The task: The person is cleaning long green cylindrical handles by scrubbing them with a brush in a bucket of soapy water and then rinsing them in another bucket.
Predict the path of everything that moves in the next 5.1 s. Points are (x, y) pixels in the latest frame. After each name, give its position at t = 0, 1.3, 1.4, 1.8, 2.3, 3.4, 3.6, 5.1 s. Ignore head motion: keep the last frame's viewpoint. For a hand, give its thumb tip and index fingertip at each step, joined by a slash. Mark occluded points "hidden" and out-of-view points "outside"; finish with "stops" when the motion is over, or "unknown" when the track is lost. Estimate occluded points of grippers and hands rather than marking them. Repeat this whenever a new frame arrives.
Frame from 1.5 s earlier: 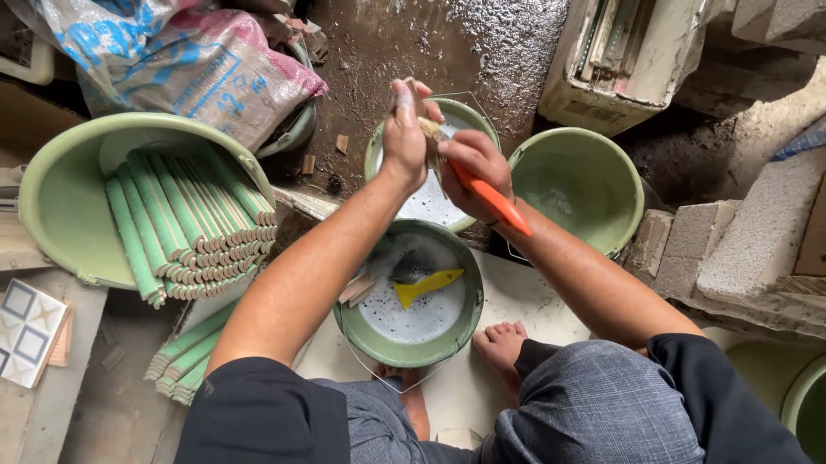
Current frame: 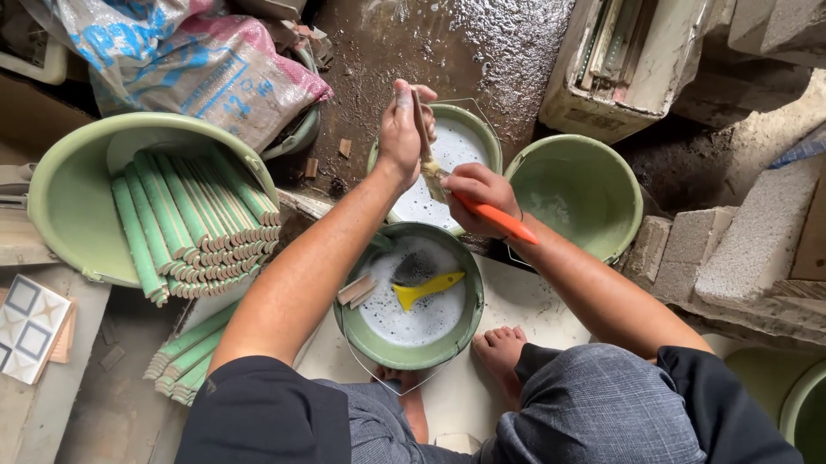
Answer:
orange-handled paintbrush: (478, 206) (487, 178) (483, 198) (477, 213) (481, 209) (493, 182) (490, 191) (485, 185)
long green rounded strip with beige underside: (425, 142) (435, 155) (433, 158) (416, 136) (410, 133) (424, 157) (417, 147) (408, 146)
left hand: (399, 85)/(433, 100) (403, 88)/(464, 87) (402, 88)/(464, 93) (382, 77)/(442, 79) (368, 72)/(426, 77) (406, 85)/(432, 115) (398, 75)/(417, 107) (358, 64)/(395, 112)
right hand: (454, 185)/(446, 179) (460, 152)/(460, 141) (458, 176)/(457, 168) (450, 193)/(443, 184) (450, 195)/(442, 186) (454, 168)/(452, 156) (456, 178)/(453, 167) (448, 172)/(446, 158)

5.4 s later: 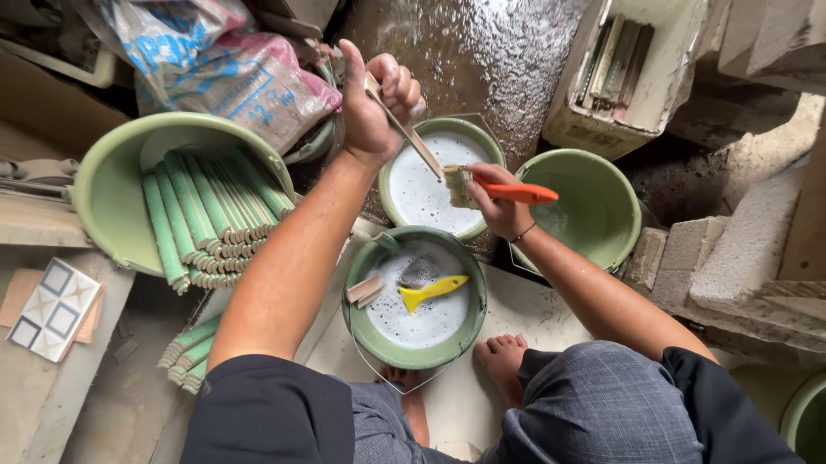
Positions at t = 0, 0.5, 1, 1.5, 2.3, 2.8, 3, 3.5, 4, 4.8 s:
orange-handled paintbrush: (499, 191) (513, 139) (488, 107) (498, 150) (536, 130) (534, 135) (537, 146) (542, 138) (550, 125) (508, 172)
long green rounded strip with beige underside: (401, 126) (427, 122) (429, 144) (409, 143) (419, 161) (409, 167) (408, 170) (428, 166) (429, 153) (448, 151)
left hand: (343, 47)/(383, 96) (359, 79)/(380, 87) (424, 172)/(436, 167) (422, 157)/(427, 151) (446, 138)/(435, 171) (446, 145)/(432, 177) (445, 139)/(435, 177) (456, 138)/(440, 177) (458, 129)/(449, 166) (440, 98)/(480, 131)
right hand: (469, 183)/(467, 170) (484, 134)/(489, 139) (442, 121)/(439, 105) (469, 158)/(469, 137) (508, 118)/(507, 130) (514, 114)/(513, 129) (518, 118)/(517, 132) (526, 112)/(526, 125) (530, 102)/(529, 120) (483, 148)/(495, 121)

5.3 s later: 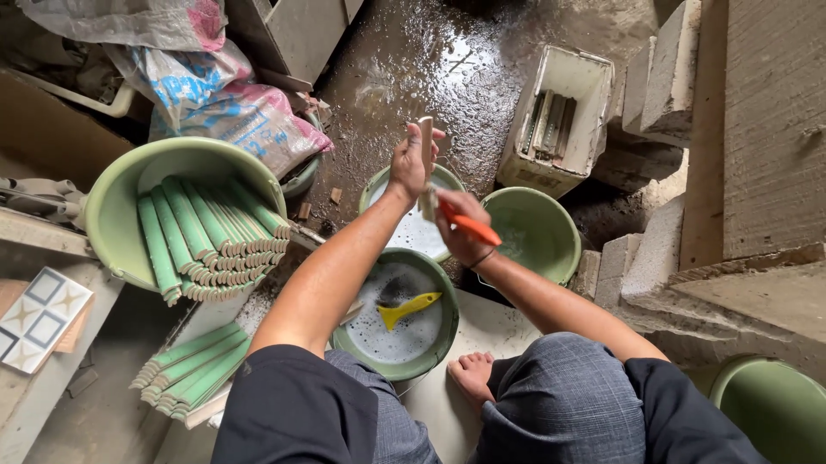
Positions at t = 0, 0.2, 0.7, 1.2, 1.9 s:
orange-handled paintbrush: (457, 219) (483, 167) (475, 177) (462, 195) (465, 180)
left hand: (410, 125)/(446, 137) (429, 129)/(461, 148) (422, 126)/(450, 153) (409, 114)/(444, 139) (413, 127)/(446, 146)
right hand: (432, 205)/(434, 189) (451, 158)/(453, 144) (448, 161)/(450, 147) (438, 179)/(437, 166) (443, 172)/(441, 159)

